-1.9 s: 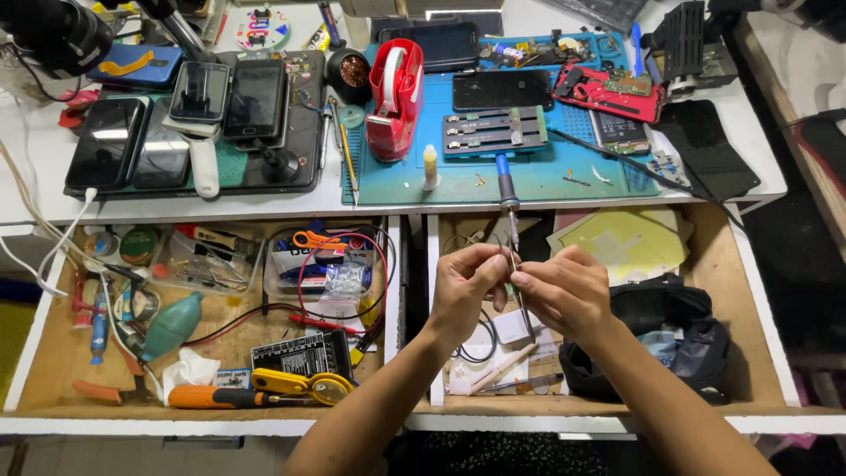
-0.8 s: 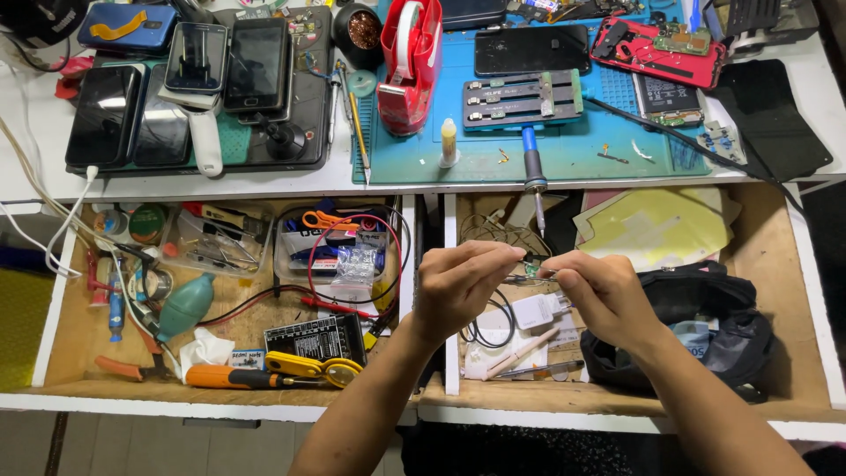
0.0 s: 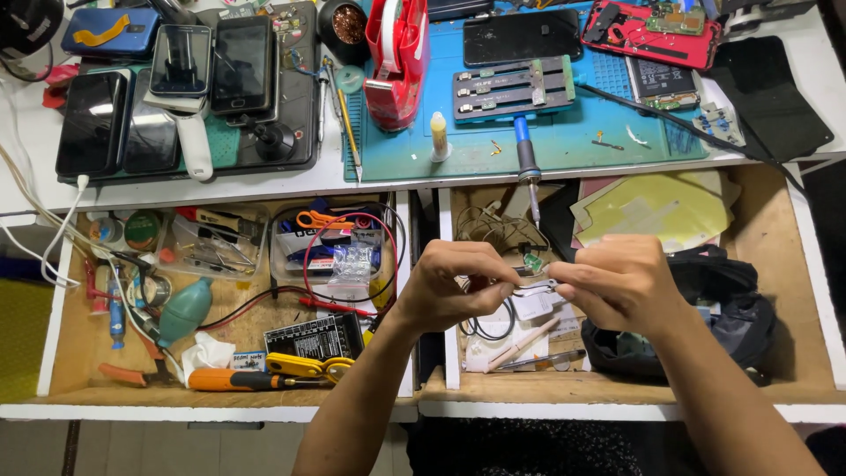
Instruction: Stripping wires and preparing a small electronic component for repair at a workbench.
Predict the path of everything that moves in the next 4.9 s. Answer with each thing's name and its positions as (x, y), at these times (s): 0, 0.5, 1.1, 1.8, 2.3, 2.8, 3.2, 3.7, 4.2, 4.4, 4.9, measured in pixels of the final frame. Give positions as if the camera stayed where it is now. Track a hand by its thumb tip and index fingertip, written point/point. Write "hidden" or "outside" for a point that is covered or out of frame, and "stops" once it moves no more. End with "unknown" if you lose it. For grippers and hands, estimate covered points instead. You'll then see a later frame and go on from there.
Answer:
metal tweezers: (539, 284) (533, 284) (545, 264) (534, 270) (538, 273) (540, 275) (541, 277) (546, 271) (542, 283) (541, 280) (551, 269)
left hand: (516, 285)/(522, 286) (504, 281)/(516, 286) (504, 258)/(507, 244) (502, 262)/(500, 273) (515, 279)/(511, 280) (511, 278)/(508, 280) (515, 284)/(512, 286) (511, 269)/(515, 262) (512, 280)/(513, 284) (508, 271)/(509, 278) (481, 250)/(490, 258)
right hand: (560, 285)/(542, 273) (555, 282)/(534, 274) (570, 250)/(555, 284) (558, 253)/(550, 291) (567, 257)/(551, 283) (562, 258)/(550, 284) (565, 261)/(548, 281) (571, 262)/(549, 267) (560, 278)/(543, 274) (560, 280)/(545, 272) (565, 266)/(549, 267)

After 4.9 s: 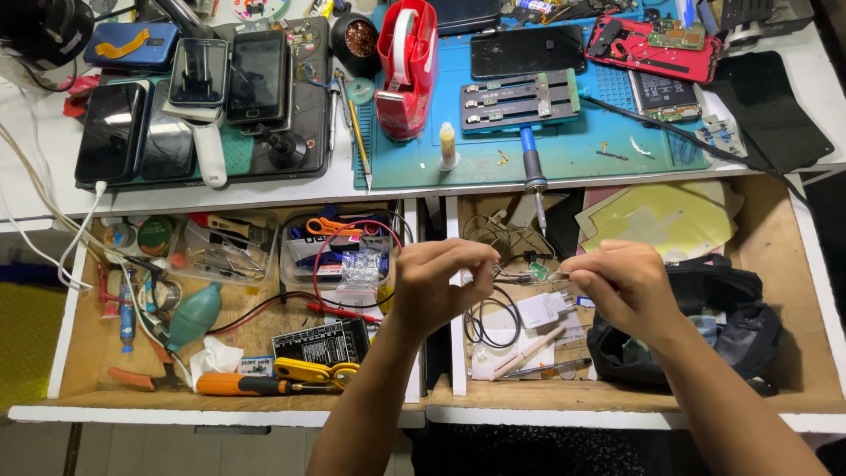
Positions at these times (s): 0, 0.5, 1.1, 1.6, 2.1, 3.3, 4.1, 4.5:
metal tweezers: (558, 275) (564, 255) (541, 262) (526, 274) (537, 284) (538, 267) (557, 251) (577, 239)
left hand: (490, 256)/(499, 263) (451, 229)/(440, 268) (518, 257)/(518, 239) (499, 249)/(506, 245) (428, 240)/(447, 249) (494, 248)/(510, 255) (458, 228)/(436, 261) (451, 243)/(436, 264)
right hand: (572, 272)/(556, 274) (576, 266)/(561, 278) (561, 275)/(541, 289) (536, 298)/(509, 306) (557, 284)/(526, 292) (550, 271)/(545, 260) (582, 254)/(568, 261) (603, 230)/(568, 255)

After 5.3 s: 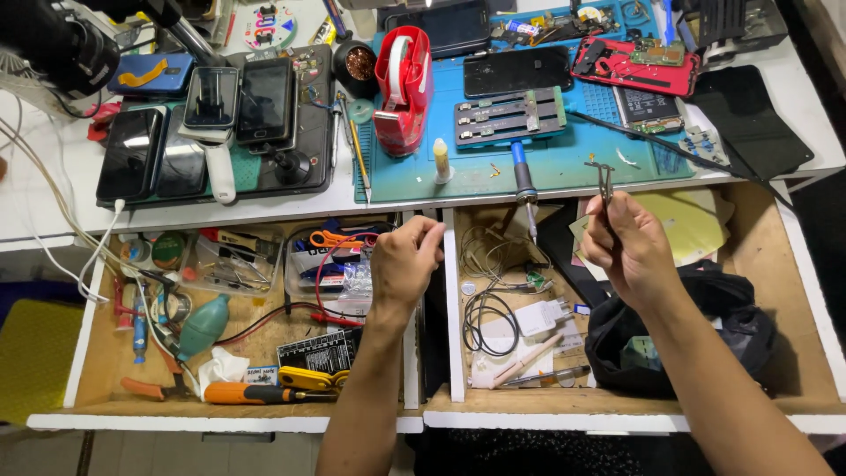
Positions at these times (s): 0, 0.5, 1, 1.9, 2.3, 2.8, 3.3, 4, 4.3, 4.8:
metal tweezers: (605, 193) (560, 243) (557, 253) (607, 225) (593, 230) hidden hidden hidden hidden hidden
left hand: (441, 229)/(444, 238) (582, 272)/(573, 223) (449, 208)/(447, 197) (464, 170)/(448, 154) (440, 177)/(408, 148) (582, 368)/(619, 361) (557, 351)/(576, 340) (562, 362)/(571, 349) stops
right hand: (616, 201)/(592, 211) (575, 241)/(566, 267) (568, 249)/(557, 264) (599, 219)/(591, 226) (602, 206)/(590, 216) (506, 180)/(513, 178) (494, 174)/(508, 171) (502, 167)/(507, 166) (491, 180)/(496, 171) (486, 172)/(499, 174)

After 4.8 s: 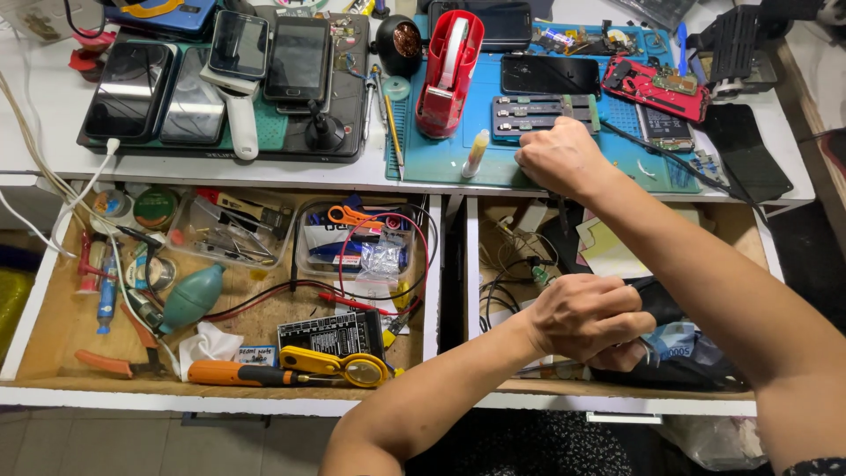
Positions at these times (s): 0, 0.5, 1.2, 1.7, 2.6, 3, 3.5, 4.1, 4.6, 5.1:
metal tweezers: hidden hidden (565, 265) (535, 205) (541, 210) (542, 208) (541, 210) (536, 206) (551, 217) (534, 182)
small gold flex cable: hidden hidden (630, 218) (604, 231) (602, 226) (598, 226) (600, 227) (592, 223) (587, 221) (587, 213)
left hand: (642, 340)/(653, 322) (641, 334)/(649, 315) (597, 255)/(589, 256) (577, 206)/(579, 216) (583, 222)/(580, 231) (582, 214)/(578, 227) (581, 223)/(577, 230) (576, 215)/(575, 221) (588, 220)/(590, 222) (533, 192)/(545, 183)
right hand: (525, 163)/(537, 167) (553, 148)/(552, 146) (648, 216)/(643, 218) (629, 238)/(622, 237) (626, 227)/(615, 236) (619, 229)/(611, 236) (624, 230)/(609, 236) (623, 224)/(623, 202) (599, 218)/(598, 233) (603, 211)/(596, 223)

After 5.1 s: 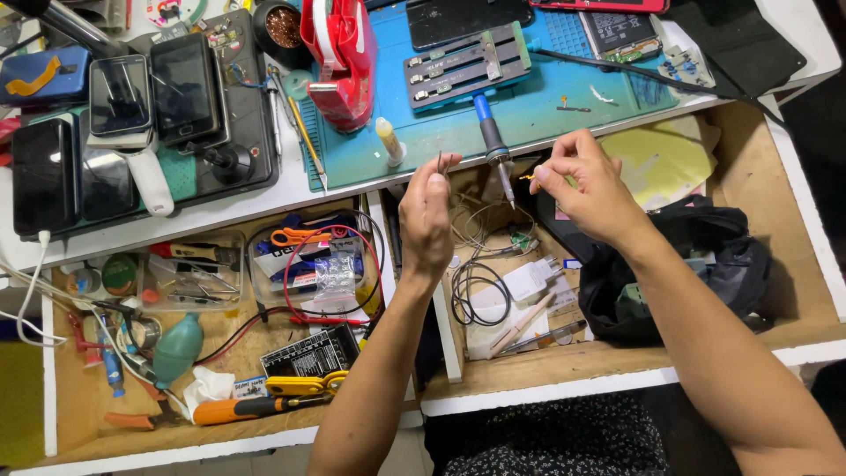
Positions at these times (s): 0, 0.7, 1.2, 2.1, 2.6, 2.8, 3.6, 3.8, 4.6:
metal tweezers: (440, 167) (485, 194) (490, 194) (461, 181) (466, 187) (467, 190) (457, 169) (464, 166) (488, 185)
small gold flex cable: (526, 176) (518, 195) (515, 198) (509, 187) (505, 187) (507, 188) (520, 182) stops
left hand: (438, 181)/(458, 161) (506, 199)/(508, 194) (508, 204)/(510, 201) (481, 190)/(482, 192) (497, 189)/(498, 191) (498, 190)/(499, 192) (456, 175)/(477, 166) (463, 175)/(473, 153) (479, 189)/(486, 187)
right hand: (537, 173)/(537, 186) (530, 194)/(533, 209) (527, 200)/(530, 212) (515, 191)/(520, 187) (512, 190)/(515, 188) (516, 187)/(516, 190) (529, 184)/(525, 190) stops

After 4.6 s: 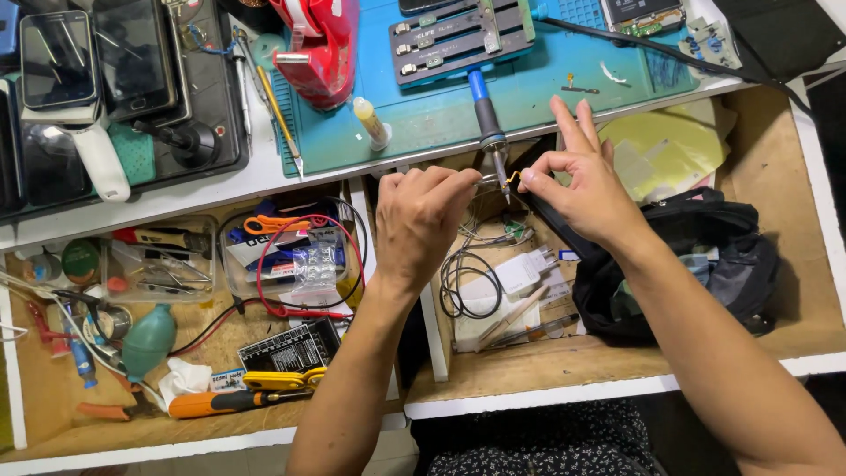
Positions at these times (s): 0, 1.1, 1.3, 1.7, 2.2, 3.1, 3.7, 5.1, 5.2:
metal tweezers: (481, 181) (489, 182) (488, 180) (488, 180) (488, 181) (489, 181) (487, 178) (472, 205) (472, 205)
left hand: (471, 185)/(479, 184) (480, 185)/(483, 180) (478, 182)/(482, 177) (479, 181)/(480, 178) (476, 183)/(483, 178) (477, 183)/(485, 177) (477, 179)/(480, 173) (477, 207)/(472, 194) (478, 206)/(473, 195)

